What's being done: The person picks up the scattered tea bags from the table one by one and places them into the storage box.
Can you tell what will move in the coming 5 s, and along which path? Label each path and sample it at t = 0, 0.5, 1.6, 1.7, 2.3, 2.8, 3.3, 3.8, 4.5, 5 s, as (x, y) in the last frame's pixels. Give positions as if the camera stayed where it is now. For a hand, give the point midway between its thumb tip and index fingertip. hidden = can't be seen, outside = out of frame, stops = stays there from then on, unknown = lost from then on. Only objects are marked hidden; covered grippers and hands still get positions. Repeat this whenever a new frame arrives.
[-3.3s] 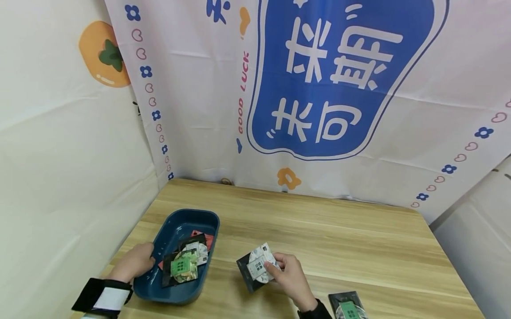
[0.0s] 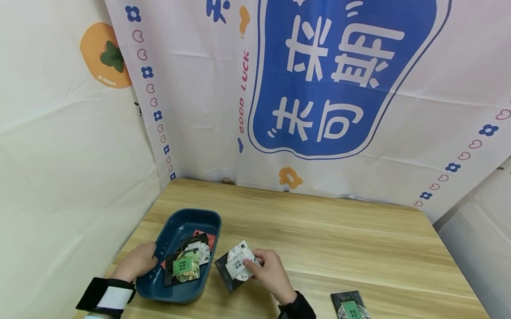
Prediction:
black and white tea bag with pale label: (236, 266) (233, 265) (218, 260) (217, 260) (209, 258) (204, 258) (198, 258) (193, 259) (188, 267) (188, 267)
right hand: (236, 260) (232, 260) (219, 255) (218, 256) (212, 253) (209, 251) (203, 251) (198, 253) (222, 252) (261, 270)

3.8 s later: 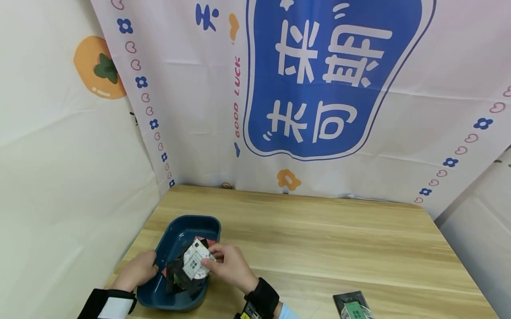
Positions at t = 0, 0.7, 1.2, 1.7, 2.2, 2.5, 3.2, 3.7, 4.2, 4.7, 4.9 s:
black tea bag with green label: (353, 307) (353, 307) (353, 307) (353, 307) (353, 307) (339, 302) (336, 293) (319, 287) (310, 284) (304, 280) (297, 278)
right hand: (196, 258) (219, 257) (260, 273) (309, 295) (329, 301) (331, 299) (328, 286) (314, 282) (306, 280) (298, 278) (292, 277)

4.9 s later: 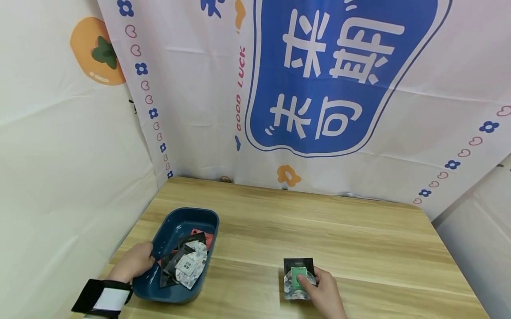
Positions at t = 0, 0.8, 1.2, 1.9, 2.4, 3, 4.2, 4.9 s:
black tea bag with green label: (299, 278) (289, 275) (283, 275) (273, 275) (269, 275) (263, 273) (241, 266) (227, 260)
right hand: (290, 273) (282, 269) (276, 270) (268, 268) (263, 268) (258, 266) (239, 260) (225, 254)

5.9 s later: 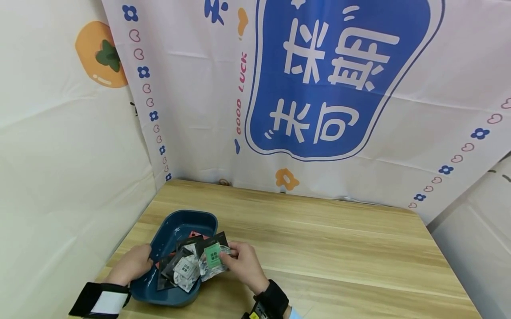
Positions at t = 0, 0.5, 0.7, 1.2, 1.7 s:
black tea bag with green label: (214, 256) (206, 256) (205, 257) (198, 258) (192, 259)
right hand: (213, 253) (206, 252) (204, 251) (198, 251) (194, 254)

